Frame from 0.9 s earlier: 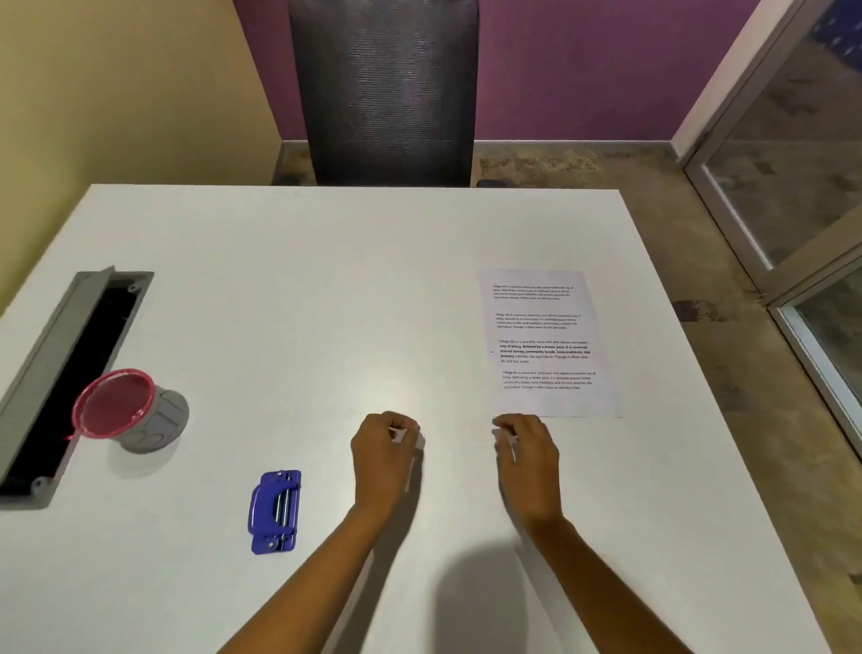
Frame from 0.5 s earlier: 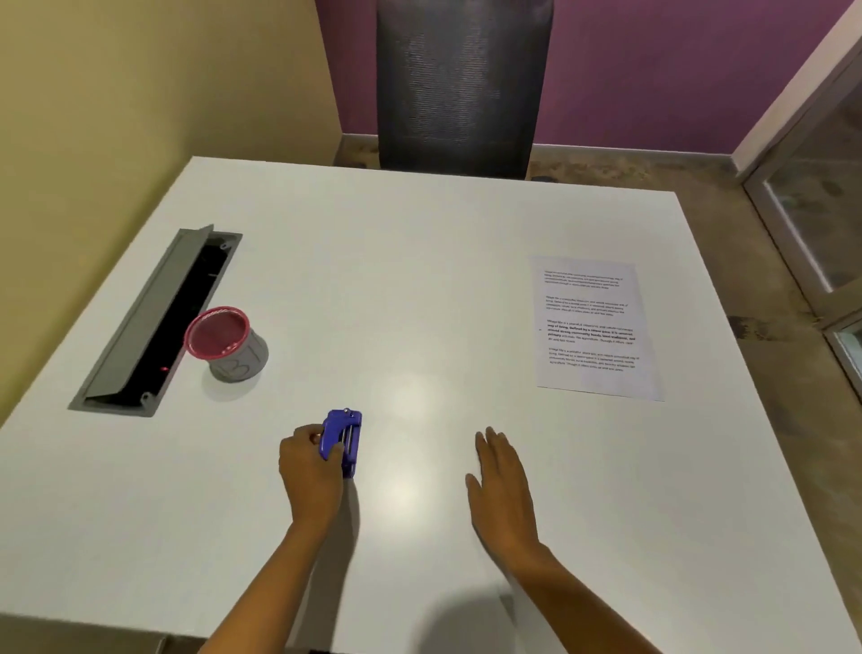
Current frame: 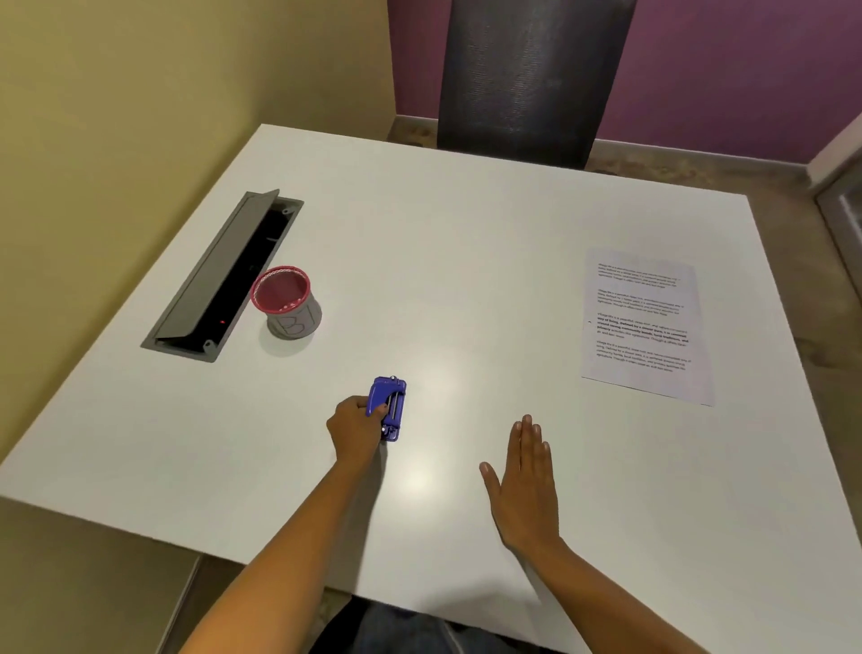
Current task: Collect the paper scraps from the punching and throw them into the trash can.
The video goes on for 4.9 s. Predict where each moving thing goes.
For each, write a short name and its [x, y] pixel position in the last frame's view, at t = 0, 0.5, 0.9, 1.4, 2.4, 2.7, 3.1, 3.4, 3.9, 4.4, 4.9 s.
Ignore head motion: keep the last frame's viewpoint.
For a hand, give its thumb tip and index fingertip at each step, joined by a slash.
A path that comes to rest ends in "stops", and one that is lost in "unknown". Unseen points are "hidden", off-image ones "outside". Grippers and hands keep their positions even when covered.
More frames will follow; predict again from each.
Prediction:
blue hole punch: [387, 407] [304, 432] [210, 428] [206, 427] stops
tiny punched paper scrap: hidden [385, 433] [385, 433] [385, 433] [386, 430] [387, 429] [359, 423] hidden hidden hidden hidden
left hand: [380, 409]/[377, 410] [285, 434]/[291, 431] [185, 434]/[195, 427] [180, 432]/[187, 429] [381, 434]/[376, 429] [375, 423]/[377, 427] [348, 422]/[355, 427] [343, 426]/[355, 427] stops
right hand: [489, 461]/[525, 424] [493, 465]/[524, 428] [492, 466]/[523, 430] [494, 465]/[523, 430] [427, 414]/[418, 408] [427, 419]/[417, 412] [427, 414]/[420, 408] [417, 395]/[412, 394] [407, 378]/[401, 381] [414, 378]/[403, 379] [419, 376]/[411, 378]

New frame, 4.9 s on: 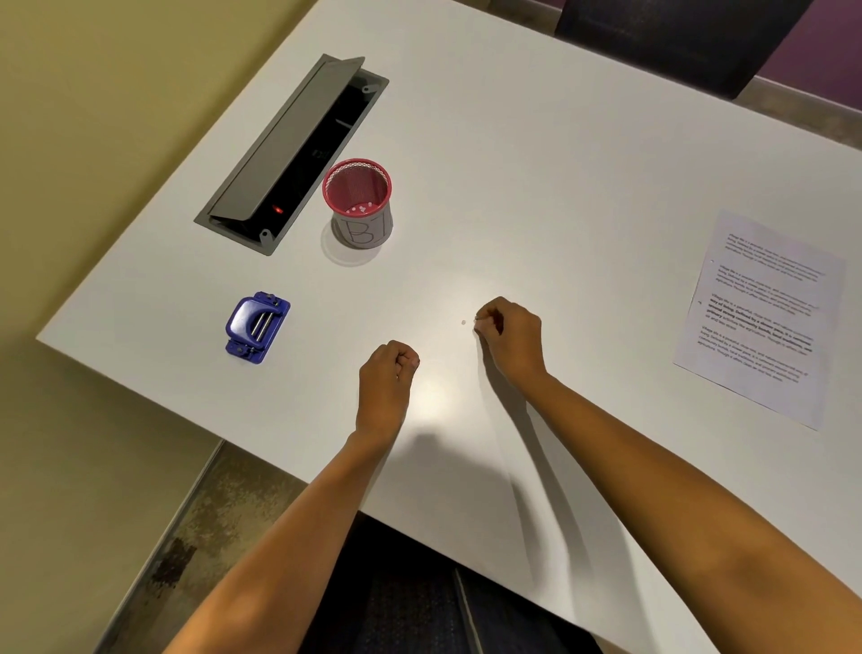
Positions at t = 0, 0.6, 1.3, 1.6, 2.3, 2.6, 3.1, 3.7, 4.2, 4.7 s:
tiny punched paper scrap: [463, 322] hidden hidden [467, 322] [479, 373] hidden hidden hidden hidden hidden
left hand: [403, 362]/[413, 364] [402, 361]/[413, 363] [403, 362]/[413, 364] [402, 362]/[414, 364] [417, 373]/[425, 372] [456, 389]/[466, 388] [422, 375]/[443, 368] [384, 386]/[372, 347] stops
right hand: [493, 323]/[484, 322] [478, 322]/[475, 328] [487, 325]/[478, 329] [482, 322]/[481, 328] [488, 380]/[490, 377] [465, 386]/[449, 386] [488, 372]/[473, 367] [578, 321]/[563, 310] [459, 237]/[433, 229] [356, 185]/[349, 174]

